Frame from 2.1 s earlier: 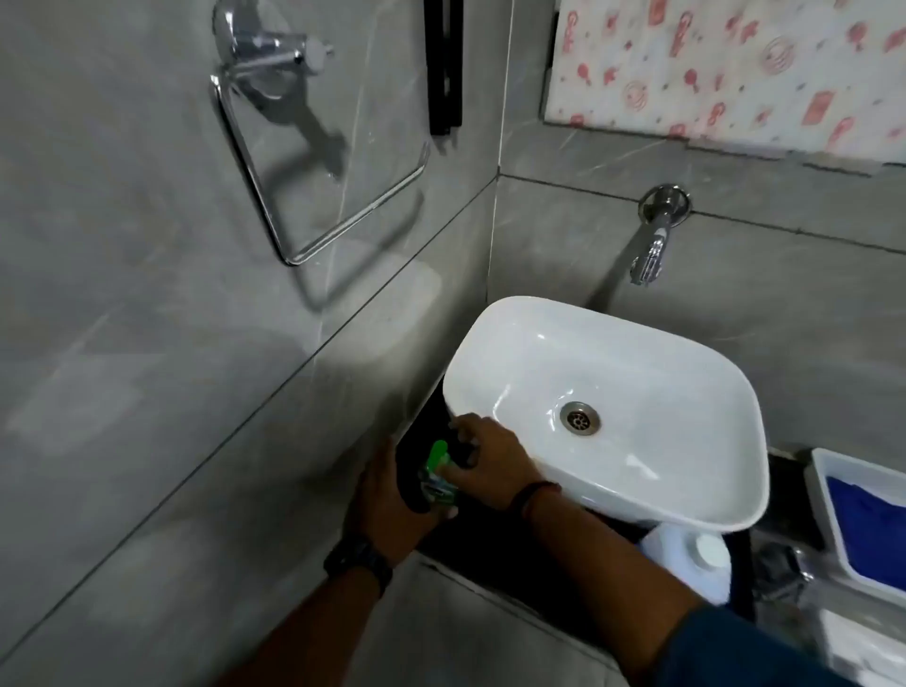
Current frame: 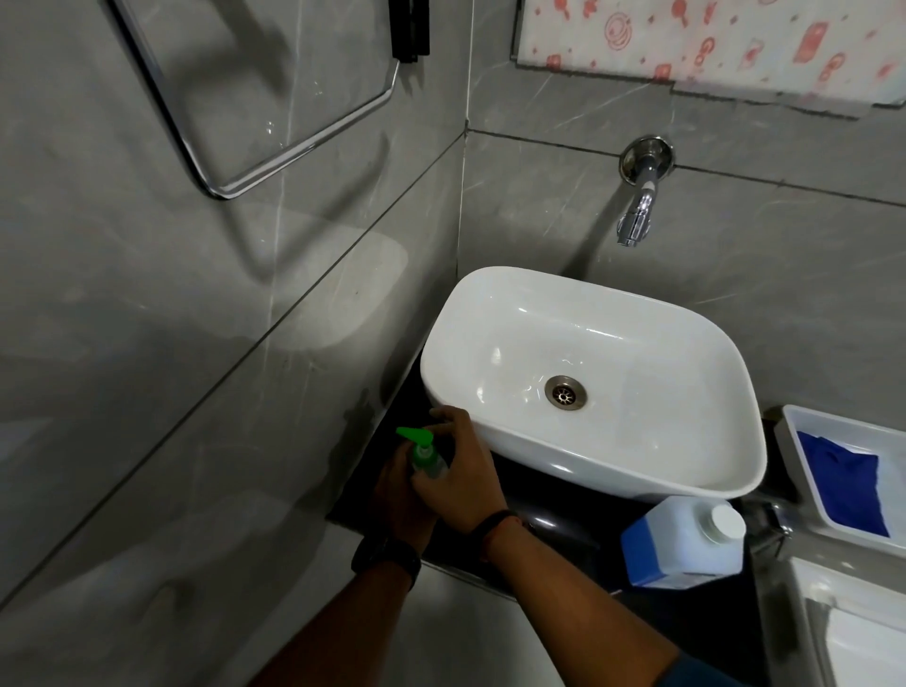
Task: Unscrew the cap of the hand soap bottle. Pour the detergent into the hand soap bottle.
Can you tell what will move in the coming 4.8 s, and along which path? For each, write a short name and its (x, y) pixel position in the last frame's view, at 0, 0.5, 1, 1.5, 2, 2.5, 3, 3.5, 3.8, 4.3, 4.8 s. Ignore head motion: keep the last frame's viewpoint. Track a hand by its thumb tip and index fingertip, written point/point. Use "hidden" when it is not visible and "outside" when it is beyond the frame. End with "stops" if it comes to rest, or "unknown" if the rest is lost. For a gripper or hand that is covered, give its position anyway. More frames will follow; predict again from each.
green pump nozzle: (422, 448) (429, 435) (497, 448) (499, 510) (516, 521) stops
blue detergent bottle: (681, 544) (681, 544) (681, 544) (681, 544) (681, 544) (728, 563) (723, 561) (727, 559) (717, 564) (701, 555) (696, 556)
white bottle cap: (723, 523) (723, 523) (723, 523) (723, 523) (723, 525) (723, 527) (727, 529) (720, 519) (635, 491) (556, 565) (553, 568)
right hand: (411, 465)/(427, 421) (417, 449)/(431, 426) (498, 469)/(497, 434) (504, 521)/(501, 478) (690, 451)/(692, 434) (705, 600)/(723, 510) (700, 573)/(710, 512) (701, 581)/(713, 511) (701, 592)/(714, 515) (690, 592)/(706, 516) (687, 596)/(701, 517)

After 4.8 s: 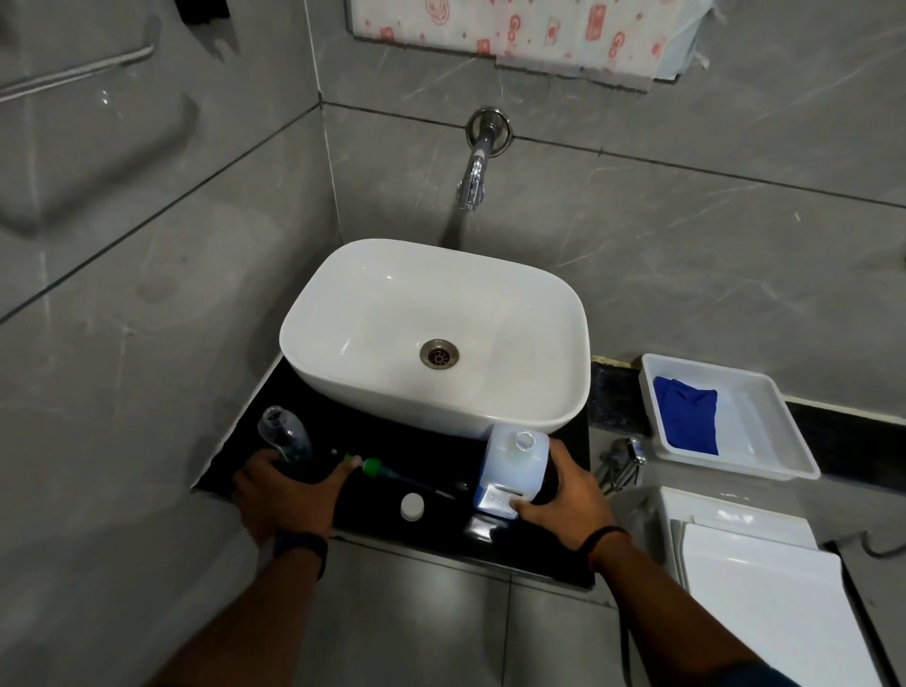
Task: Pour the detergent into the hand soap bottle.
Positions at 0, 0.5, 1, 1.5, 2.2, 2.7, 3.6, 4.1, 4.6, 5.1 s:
clear hand soap bottle: (285, 436) (290, 428) (292, 415) (292, 413) (321, 325) (476, 296) (493, 251) (519, 256) (540, 229) (540, 219)
blue detergent bottle: (511, 473) (503, 475) (507, 473) (503, 464) (537, 419) (671, 277) (727, 203) (781, 180) (792, 183) (801, 147)
left hand: (357, 465)/(278, 458) (313, 446)/(273, 429) (328, 414)/(240, 405) (321, 405)/(291, 407) (371, 312)/(318, 303) (525, 308)/(489, 269) (538, 244)/(501, 175) (577, 244)/(528, 189) (625, 243)/(550, 171) (633, 238)/(551, 160)
right hand: (510, 509)/(524, 443) (501, 514)/(516, 455) (502, 511)/(522, 452) (497, 504)/(519, 446) (526, 448)/(559, 390) (628, 307)/(683, 228) (660, 258)/(697, 110) (699, 241)/(739, 78) (702, 249)/(728, 89) (723, 230)/(738, 68)

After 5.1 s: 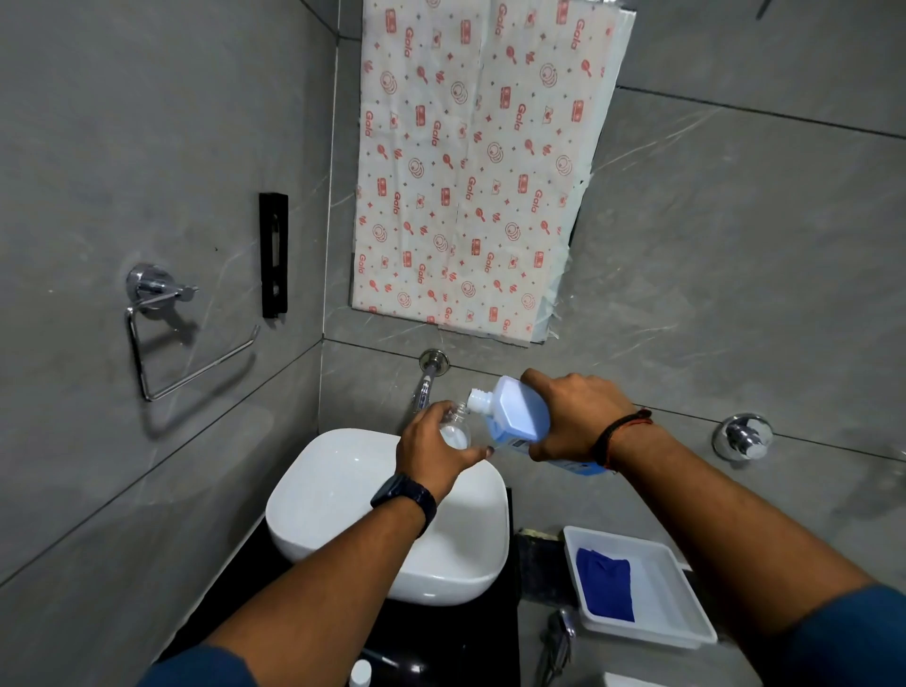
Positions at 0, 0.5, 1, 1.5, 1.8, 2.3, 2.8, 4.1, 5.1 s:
clear hand soap bottle: (453, 436) (451, 430) (446, 428) (446, 425) (446, 423) (447, 421) stops
blue detergent bottle: (535, 424) (532, 412) (528, 410) (527, 408) (526, 406) (526, 404) (525, 402) stops
left hand: (494, 450)/(456, 410) (490, 442)/(450, 403) (487, 441)/(448, 403) (484, 436)/(446, 399) (485, 434)/(445, 397) (486, 432)/(448, 398) (485, 430)/(446, 396) (488, 429)/(448, 394) (492, 427)/(452, 393)
right hand: (527, 449)/(523, 385) (527, 442)/(517, 374) (524, 440)/(515, 372) (522, 438)/(512, 368) (521, 437)/(511, 368) (522, 435)/(512, 365) (522, 434)/(513, 364) (526, 432)/(516, 360) (529, 430)/(518, 359)

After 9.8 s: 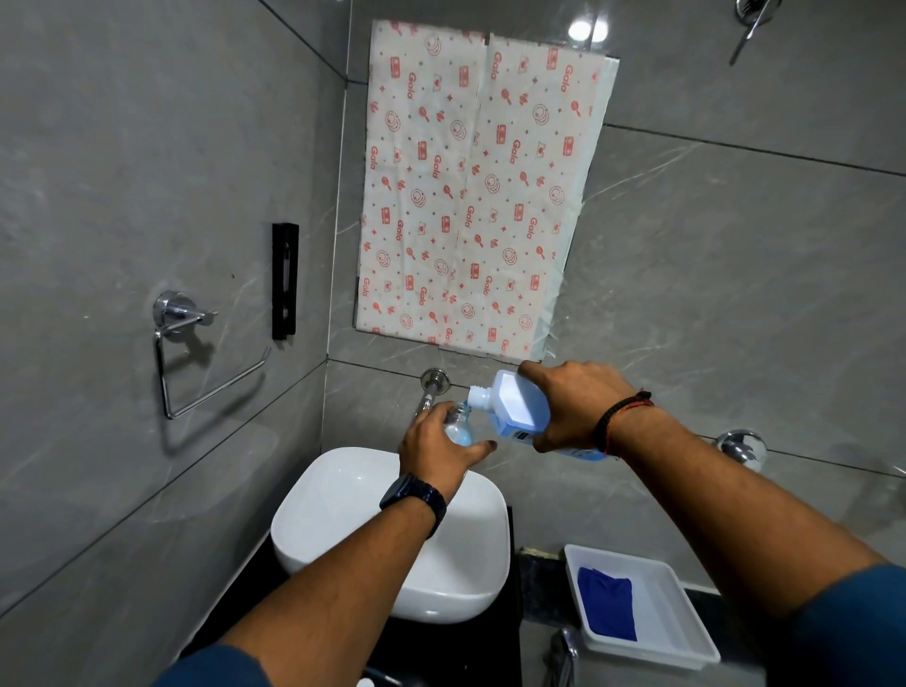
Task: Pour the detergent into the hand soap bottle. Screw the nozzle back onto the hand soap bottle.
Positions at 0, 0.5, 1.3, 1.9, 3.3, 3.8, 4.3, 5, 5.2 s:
clear hand soap bottle: (459, 429) (456, 432) (458, 431) (426, 434) (251, 617) (258, 634) (256, 643) (297, 574) (315, 547)
green pump nozzle: hidden hidden hidden hidden (327, 648) (327, 648) (318, 655) (339, 459) (342, 448)
blue detergent bottle: (534, 412) (533, 415) (531, 413) (517, 431) (449, 635) (446, 649) stops
left hand: (497, 442)/(460, 412) (493, 442)/(457, 412) (493, 442)/(457, 410) (461, 438)/(424, 416) (297, 607)/(248, 597) (300, 636)/(239, 598) (288, 654)/(246, 619) (325, 585)/(290, 559) (344, 563)/(303, 528)
right hand: (533, 444)/(523, 376) (532, 445)/(520, 377) (530, 443)/(519, 377) (505, 445)/(533, 403) (428, 661)/(481, 646) (369, 677)/(412, 678) (321, 666)/(325, 634) (337, 463)/(349, 453) (338, 456)/(348, 441)

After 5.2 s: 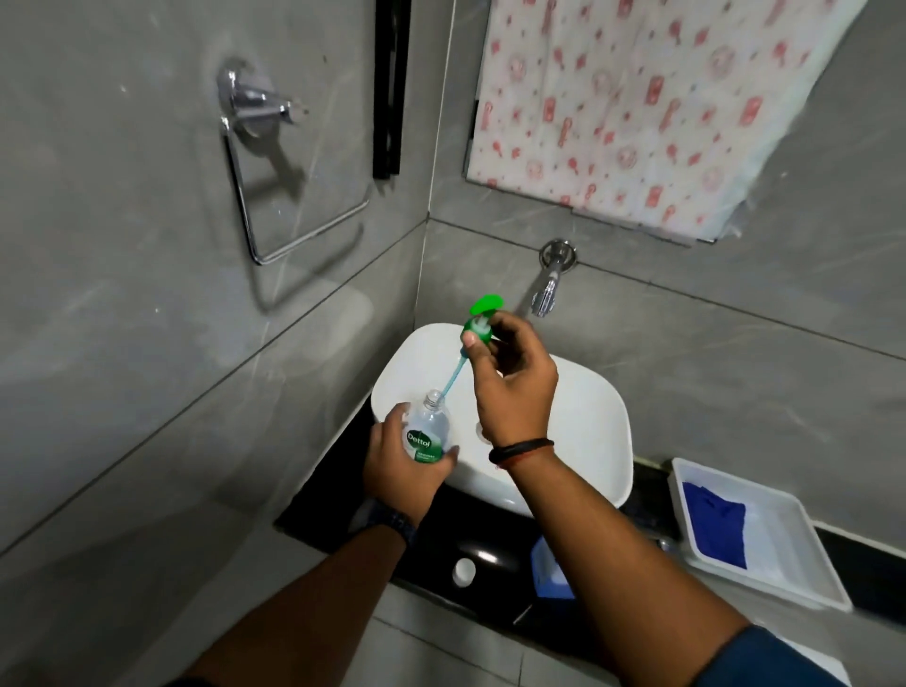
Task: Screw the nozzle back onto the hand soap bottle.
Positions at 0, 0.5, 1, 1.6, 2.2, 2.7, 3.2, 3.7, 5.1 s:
clear hand soap bottle: (426, 432) (458, 401) (470, 401) (484, 402) (489, 401) (480, 399) (482, 398) (477, 399) (398, 421)
green pump nozzle: (478, 326) (479, 342) (501, 343) (520, 339) (519, 344) (512, 336) (520, 342) (513, 343) (400, 375)
left hand: (458, 454)/(412, 409) (494, 427)/(446, 364) (507, 428)/(457, 361) (524, 431)/(473, 364) (527, 432)/(481, 364) (515, 430)/(471, 361) (518, 430)/(475, 359) (513, 429)/(469, 359) (431, 441)/(381, 398)
right hand: (468, 336)/(485, 318) (467, 366)/(485, 347) (484, 369)/(488, 353) (484, 356)/(546, 305) (491, 363)/(544, 308) (492, 362)/(535, 306) (491, 364)/(537, 310) (487, 366)/(532, 306) (441, 405)/(472, 398)

